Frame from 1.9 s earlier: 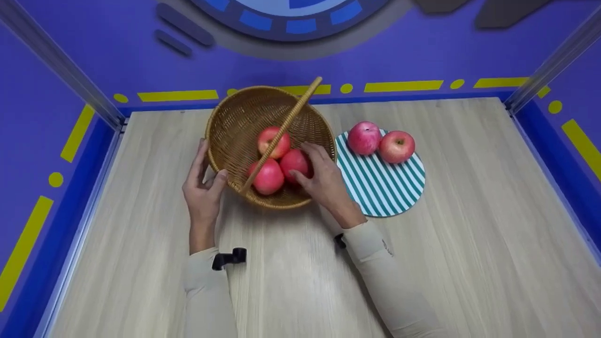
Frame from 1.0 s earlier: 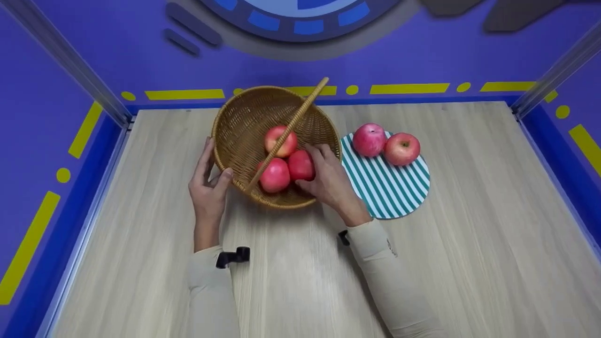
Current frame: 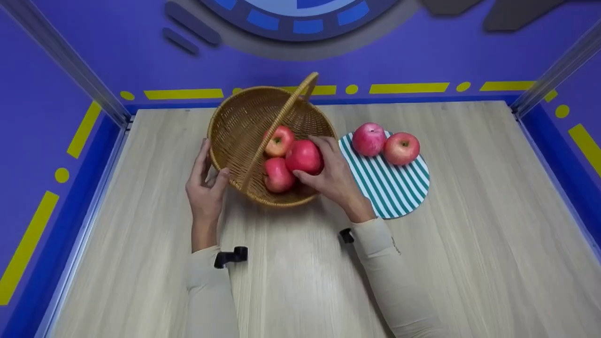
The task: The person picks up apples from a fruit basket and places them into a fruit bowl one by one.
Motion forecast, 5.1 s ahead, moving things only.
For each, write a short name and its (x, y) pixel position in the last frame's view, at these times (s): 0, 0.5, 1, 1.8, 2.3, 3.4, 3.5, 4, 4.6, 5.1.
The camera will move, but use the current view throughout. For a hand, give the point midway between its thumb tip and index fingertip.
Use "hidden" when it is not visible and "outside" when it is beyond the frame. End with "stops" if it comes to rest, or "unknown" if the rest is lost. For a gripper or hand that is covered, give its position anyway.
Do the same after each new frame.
red apple: (303, 158) (305, 152) (323, 142) (352, 134) (366, 133) (359, 148) (358, 150) (351, 159) (350, 163) (348, 165)
right hand: (305, 157) (309, 153) (329, 142) (358, 137) (370, 135) (364, 151) (362, 152) (353, 160) (352, 164) (354, 166)

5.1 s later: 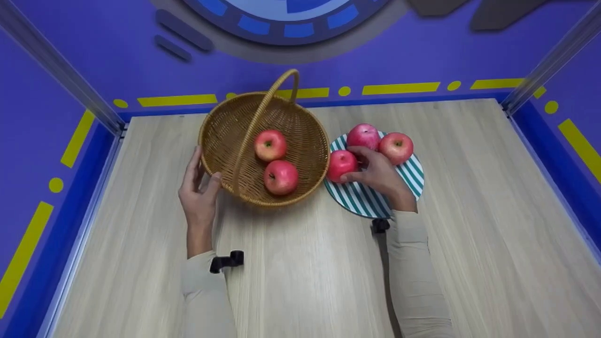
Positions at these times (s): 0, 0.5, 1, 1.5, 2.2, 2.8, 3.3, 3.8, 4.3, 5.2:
right hand: (348, 167) (352, 162) (352, 154) (337, 155) (307, 161) (280, 178) stops

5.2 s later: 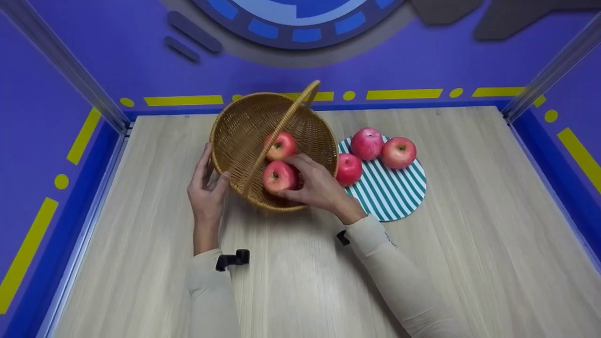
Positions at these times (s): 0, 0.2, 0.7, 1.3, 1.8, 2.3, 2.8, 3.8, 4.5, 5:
red and yellow apple: (279, 177) (280, 176) (287, 168) (305, 163) (324, 165) (341, 167) (354, 166) (383, 170) stops
right hand: (283, 180) (285, 179) (293, 171) (313, 167) (330, 170) (348, 172) (364, 172) (393, 176) (394, 178) (388, 176)

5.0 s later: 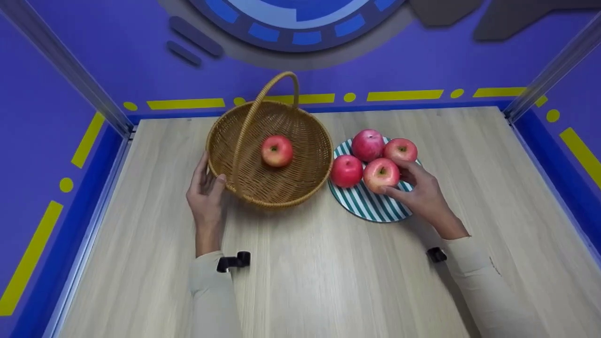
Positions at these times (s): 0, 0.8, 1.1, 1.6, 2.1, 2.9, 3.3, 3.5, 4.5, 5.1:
right hand: (388, 177) (385, 178) (386, 179) (389, 178) (388, 177) (372, 166) (354, 163) (343, 162) (298, 153) (297, 154)

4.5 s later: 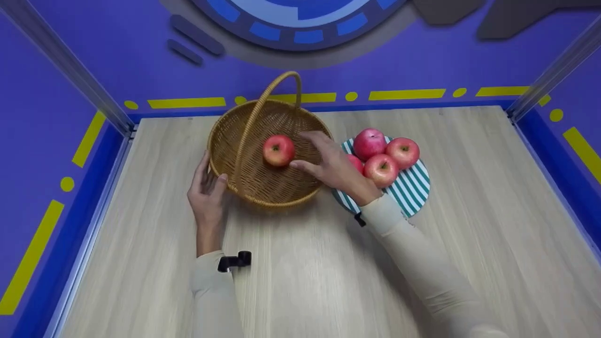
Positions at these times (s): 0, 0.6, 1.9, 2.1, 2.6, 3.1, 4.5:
red apple with yellow top: (278, 150) (278, 150) (276, 147) (276, 153) (279, 184) (281, 186) (284, 171)
right hand: (299, 153) (299, 154) (293, 164) (293, 166) (287, 180) (286, 185) (288, 174)

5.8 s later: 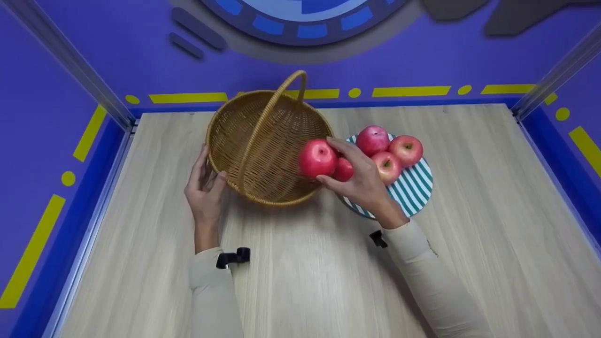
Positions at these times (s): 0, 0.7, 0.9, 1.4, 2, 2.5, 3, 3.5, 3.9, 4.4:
red apple with yellow top: (318, 160) (339, 156) (345, 154) (361, 149) (387, 141) (414, 138) (421, 147) (422, 162) (421, 174) (420, 178)
right hand: (326, 163) (348, 160) (354, 158) (370, 152) (397, 146) (425, 142) (431, 151) (432, 166) (432, 177) (428, 180)

